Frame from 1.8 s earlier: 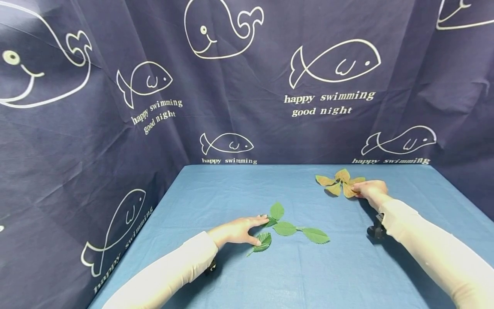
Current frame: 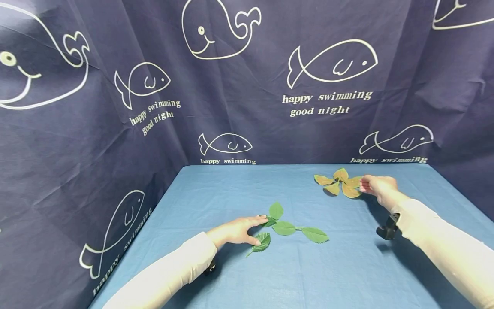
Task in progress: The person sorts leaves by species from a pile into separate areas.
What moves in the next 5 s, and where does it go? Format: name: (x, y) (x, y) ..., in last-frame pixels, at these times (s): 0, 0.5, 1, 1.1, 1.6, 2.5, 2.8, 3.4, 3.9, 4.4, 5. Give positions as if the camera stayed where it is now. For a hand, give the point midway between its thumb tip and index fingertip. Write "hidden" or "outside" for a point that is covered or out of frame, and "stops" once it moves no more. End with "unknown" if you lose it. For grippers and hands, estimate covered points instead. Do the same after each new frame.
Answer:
right hand: (367, 180) (364, 181) (357, 186) (354, 187) (341, 195) (321, 217) (319, 224) (320, 234) (321, 237) stops

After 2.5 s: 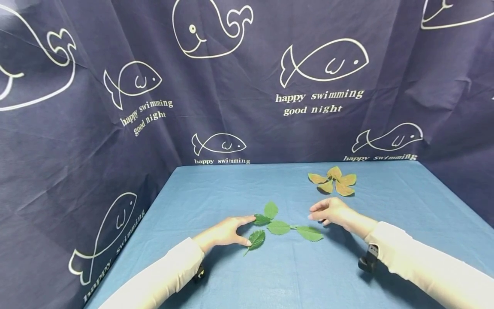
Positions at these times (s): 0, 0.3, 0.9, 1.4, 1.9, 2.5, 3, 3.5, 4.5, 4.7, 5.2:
light green leaf: (310, 233) (310, 233) (310, 233) (310, 235) (311, 234) (311, 240) (310, 239) (311, 240) (311, 239) (311, 237) (305, 221)
right hand: (315, 215) (314, 222) (315, 232) (315, 235) (315, 233) (315, 237) (315, 240) (316, 240) (314, 235) (314, 232) (309, 215)

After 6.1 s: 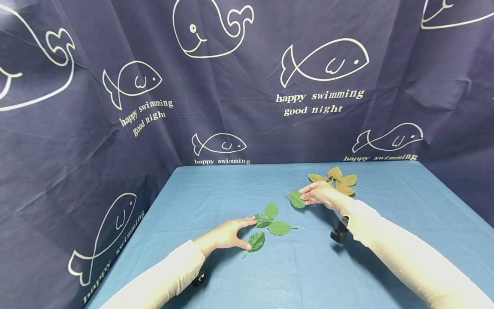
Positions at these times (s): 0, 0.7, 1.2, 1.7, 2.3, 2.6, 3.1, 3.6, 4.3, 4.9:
light green leaf: (297, 199) (290, 194) stops
right hand: (305, 197) (298, 192) (296, 192) (299, 190) (287, 190) (284, 190) (278, 195) (275, 201) stops

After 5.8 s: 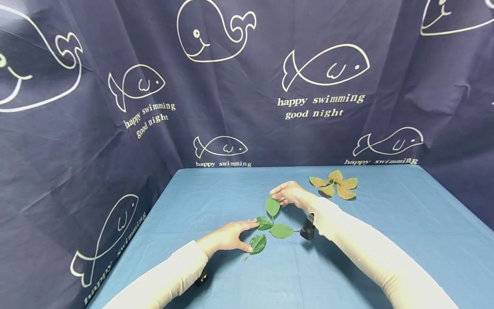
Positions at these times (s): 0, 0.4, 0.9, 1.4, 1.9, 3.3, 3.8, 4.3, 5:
light green leaf: (272, 206) (273, 194) (277, 180) (280, 177) (286, 176) (285, 182) stops
right hand: (277, 196) (278, 186) (284, 173) (288, 170) (294, 169) (297, 170) (295, 172) (294, 175) (288, 185)

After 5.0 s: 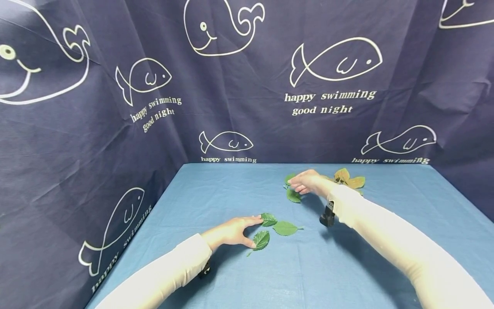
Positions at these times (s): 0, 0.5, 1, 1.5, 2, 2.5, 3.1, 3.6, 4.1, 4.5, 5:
light green leaf: (285, 228) (285, 228) (285, 228) (285, 228) (284, 228) (284, 228) (283, 228) (283, 227) (280, 221) (279, 218) (277, 212)
right hand: (294, 183) (289, 195) (290, 207) (290, 220) (290, 227) (291, 229) (291, 228) (291, 225) (289, 220) (288, 218) (285, 211)

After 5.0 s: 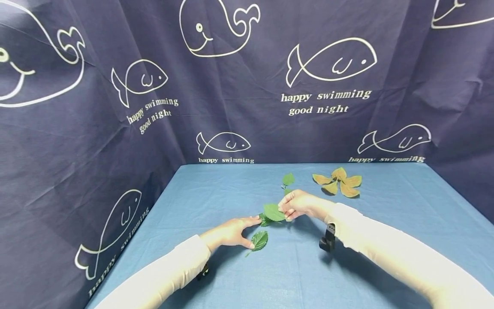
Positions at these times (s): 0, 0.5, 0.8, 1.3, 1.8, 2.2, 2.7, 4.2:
light green leaf: (275, 212) (271, 199) (271, 189) (275, 179) (276, 174) (272, 172) (274, 176) (273, 179)
right hand: (283, 211) (280, 199) (282, 189) (285, 178) (286, 173) (283, 172) (283, 174) (292, 170)

